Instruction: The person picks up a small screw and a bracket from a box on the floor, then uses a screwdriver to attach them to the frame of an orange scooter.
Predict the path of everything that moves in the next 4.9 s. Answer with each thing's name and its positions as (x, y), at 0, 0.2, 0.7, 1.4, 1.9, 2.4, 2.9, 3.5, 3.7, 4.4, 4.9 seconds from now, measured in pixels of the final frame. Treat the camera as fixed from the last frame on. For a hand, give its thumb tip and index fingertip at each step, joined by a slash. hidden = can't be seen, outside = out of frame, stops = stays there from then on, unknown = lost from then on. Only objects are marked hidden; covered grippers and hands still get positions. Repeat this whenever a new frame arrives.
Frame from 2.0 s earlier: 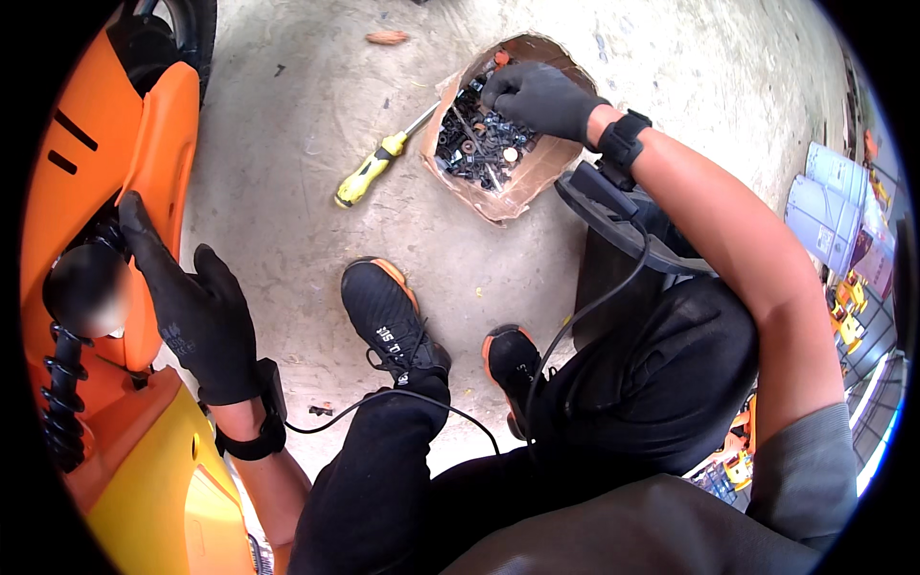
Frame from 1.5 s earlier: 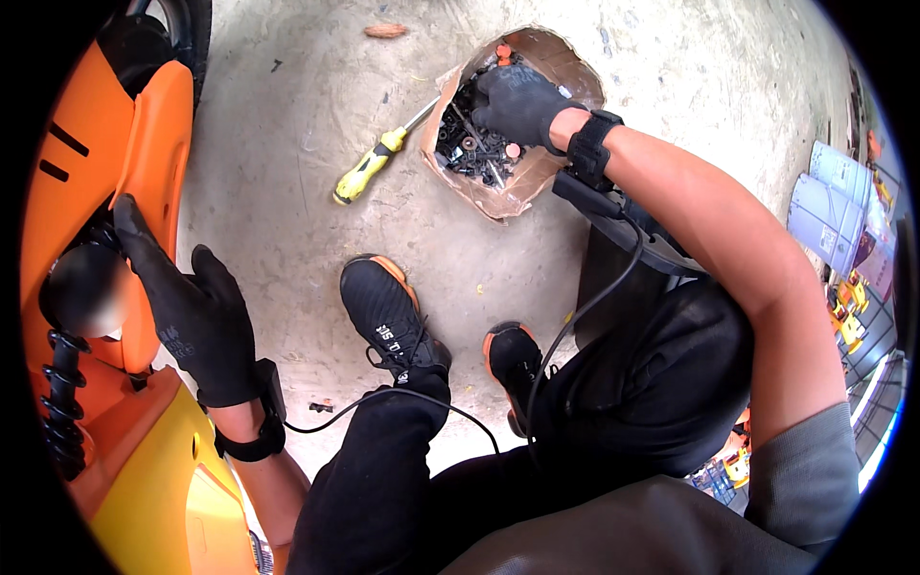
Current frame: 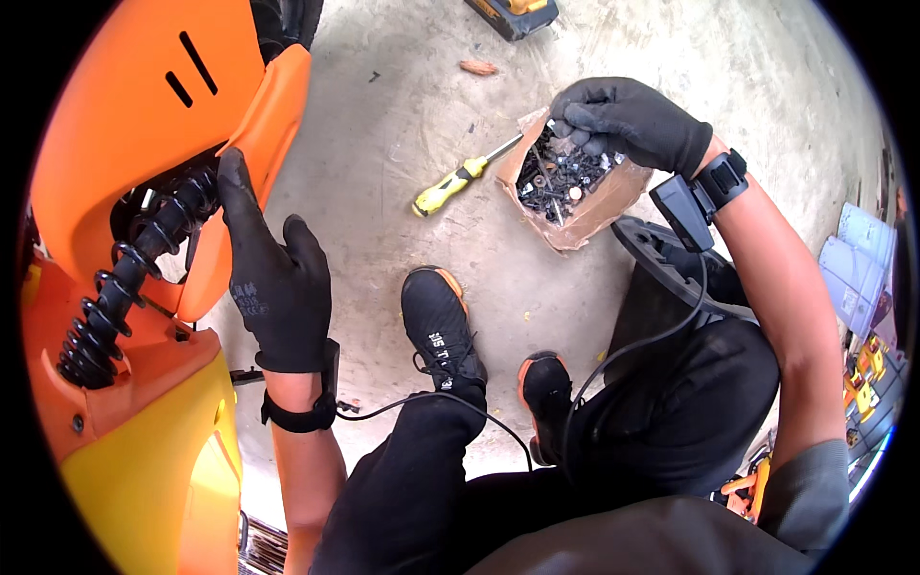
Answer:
small dark bolt: hidden hidden (791, 206) hidden hidden hidden (624, 241) (620, 254) (624, 257) (625, 245) (619, 243)
small silver screw with washer: hidden hidden hidden hidden hidden (418, 140) (591, 210) (606, 248) (606, 250) (604, 233) (601, 234)
left hand: (280, 226)/(234, 157) (285, 220)/(233, 152) (314, 210)/(270, 140) (371, 158)/(362, 158) (379, 154)/(370, 161) (417, 146)/(414, 152) (573, 222)/(580, 209) (595, 256)/(596, 254) (597, 247)/(598, 249) (598, 245)/(600, 236) (593, 256)/(595, 237)
right hand: (571, 111)/(554, 114) (601, 95)/(578, 94) (802, 230)/(794, 187) (699, 236)/(692, 225) (698, 252)/(693, 232) (700, 248)/(685, 221) (654, 261)/(628, 190) (647, 264)/(625, 233) (649, 269)/(632, 241) (637, 263)/(637, 220) (646, 258)/(632, 226)

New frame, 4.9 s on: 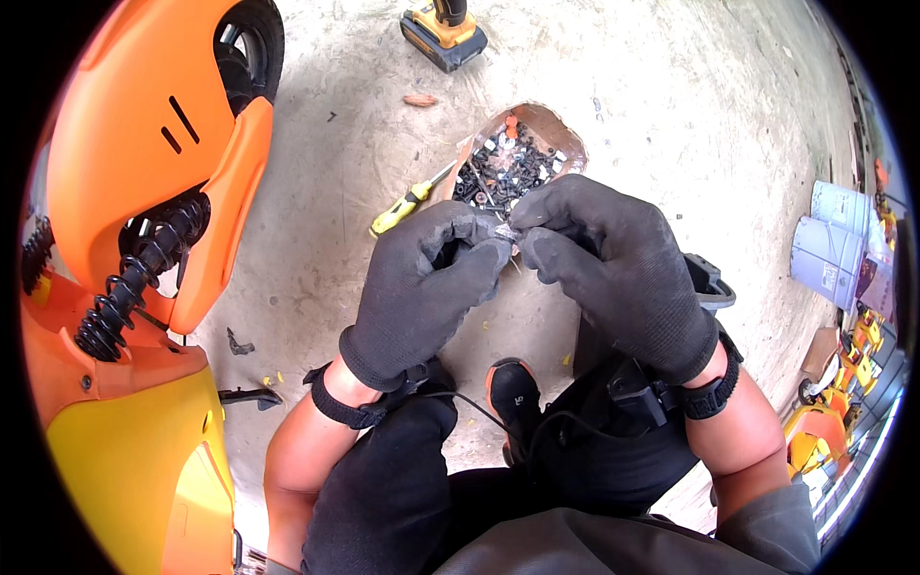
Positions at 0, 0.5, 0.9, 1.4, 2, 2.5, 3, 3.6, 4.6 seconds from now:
small dark bolt: (516, 236) (516, 248) (514, 249) (516, 247) hidden hidden (508, 261) (510, 244) (498, 238)
small silver screw with washer: (503, 231) (504, 251) (504, 257) (506, 257) (503, 261) (504, 260) (503, 258) (502, 255) hidden
left hand: (495, 251)/(501, 235) (498, 268)/(503, 267) (501, 271)/(510, 270) (498, 251)/(506, 266) (483, 232)/(491, 256) (494, 246)/(497, 272) (501, 288)/(505, 292) (488, 255)/(500, 261) (486, 261)/(489, 238)
right hand: (542, 246)/(527, 220) (536, 260)/(514, 218) (534, 259)/(513, 231) (536, 260)/(517, 227) (525, 270)/(503, 224) (532, 265)/(525, 237) (529, 256)/(531, 249) (530, 250)/(516, 221) (520, 238)/(510, 227)

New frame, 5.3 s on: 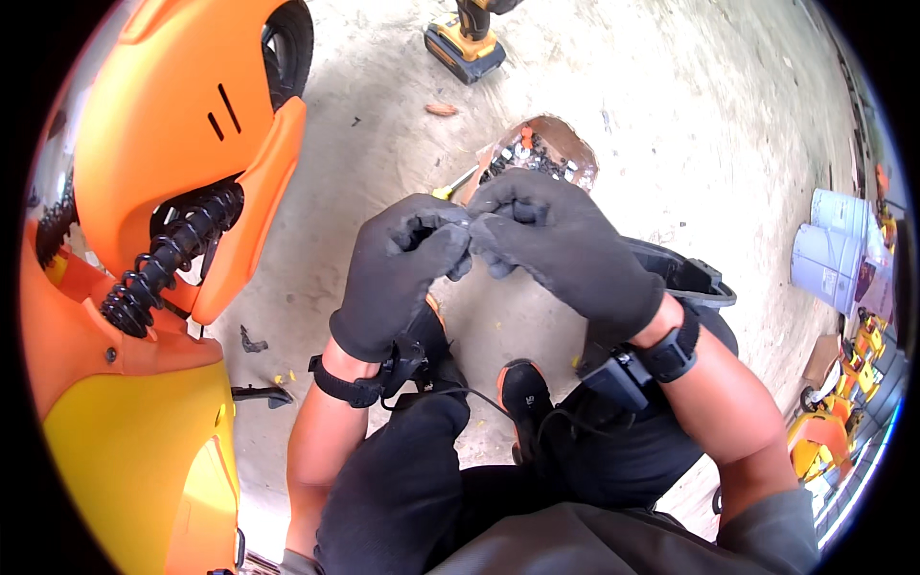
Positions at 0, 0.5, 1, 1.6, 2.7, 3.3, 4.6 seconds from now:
small dark bolt: (467, 223) (367, 207) hidden hidden (267, 203) hidden hidden
left hand: (457, 233)/(467, 223) (365, 213)/(377, 213) (315, 242)/(325, 249) (301, 243)/(300, 248) (290, 300)/(282, 272) (280, 291)/(265, 276) (270, 306)/(247, 291)
right hand: (485, 222)/(477, 222) (385, 207)/(386, 207) (340, 244)/(338, 242) (328, 238)/(319, 249) (273, 210)/(278, 206) stops

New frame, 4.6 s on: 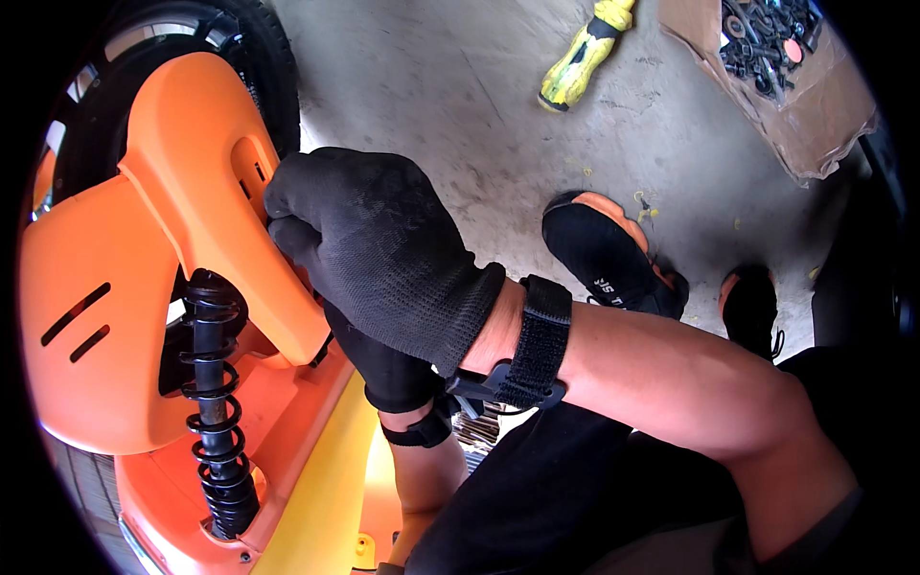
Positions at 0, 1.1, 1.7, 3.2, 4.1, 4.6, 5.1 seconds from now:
small dark bolt: hidden (275, 225) (281, 219) (281, 219) (281, 219) (357, 164) (502, 92)
left hand: (390, 278)/(357, 261) (380, 259)/(361, 233) (377, 259)/(366, 229) (316, 315)/(261, 294) (359, 324)/(324, 291) (364, 302)/(349, 266) (420, 257)/(404, 206)
right hand: (294, 222)/(294, 210) (299, 224)/(319, 210) (315, 201)/(324, 192) (201, 4)/(209, 61) (217, 58)/(263, 46) (299, 226)/(288, 206) (516, 111)/(540, 101)

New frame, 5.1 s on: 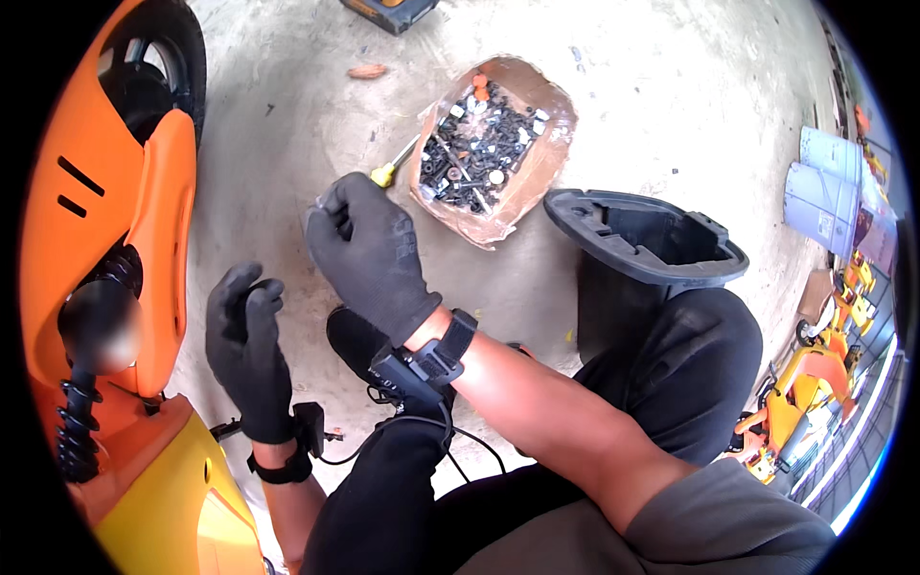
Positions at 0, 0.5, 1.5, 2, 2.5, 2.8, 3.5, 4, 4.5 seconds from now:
small silver screw with washer: hidden (356, 250) (347, 273) (344, 285) (342, 281) (346, 282) hidden hidden hidden
small black bolt: hidden hidden hidden hidden hidden hidden (337, 233) (310, 259) (229, 278)
left hand: (256, 296)/(251, 268) (370, 261)/(366, 232) (357, 279)/(354, 254) (353, 289)/(350, 265) (352, 288)/(347, 264) (356, 289)/(352, 267) (319, 260)/(315, 222) (298, 274)/(295, 251) (220, 293)/(224, 273)
right hand: (320, 216)/(331, 214) (505, 89)/(522, 86) (504, 139)/(505, 131) (492, 131)/(495, 121) (511, 155)/(494, 151) (503, 154)/(490, 154) (344, 216)/(349, 227) (303, 243)/(312, 244) (243, 279)/(244, 261)

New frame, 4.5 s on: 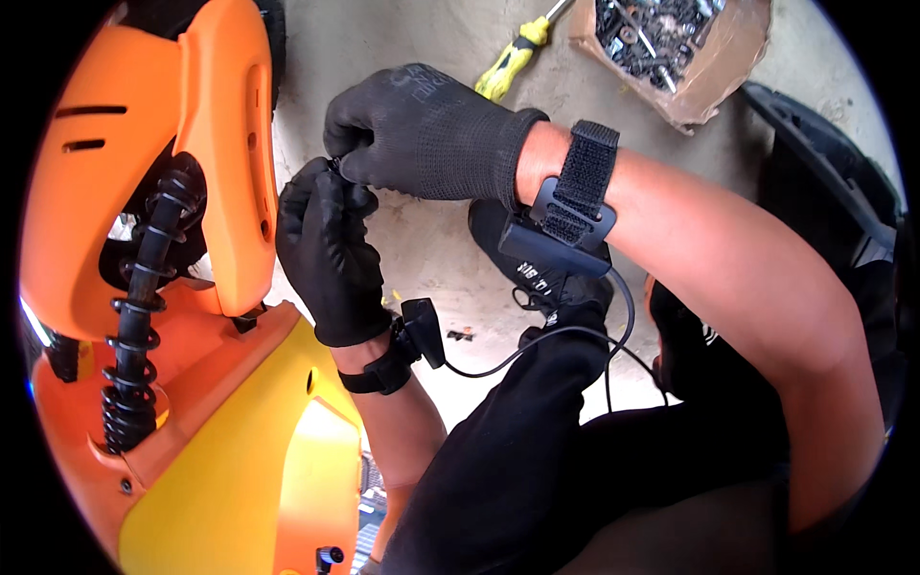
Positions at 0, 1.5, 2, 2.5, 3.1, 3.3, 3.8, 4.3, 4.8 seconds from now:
small black bolt: (335, 164) (253, 145) (254, 146) (256, 140) hidden hidden hidden (272, 149) hidden
left hand: (324, 184)/(330, 159) (365, 268)/(331, 243) (357, 228)/(347, 202) (363, 231)/(338, 209) (382, 221)/(350, 192) (363, 207)/(345, 181) (347, 203)/(349, 186) (351, 214)/(345, 186) (352, 208)/(351, 193)
right hand: (352, 163)/(355, 141) (264, 150)/(278, 147) (271, 158)/(287, 165) (267, 151)/(278, 138) (277, 150)/(281, 137) (277, 151)/(293, 156) (282, 140)/(295, 145) (290, 152)/(283, 135) (284, 148)/(279, 132)

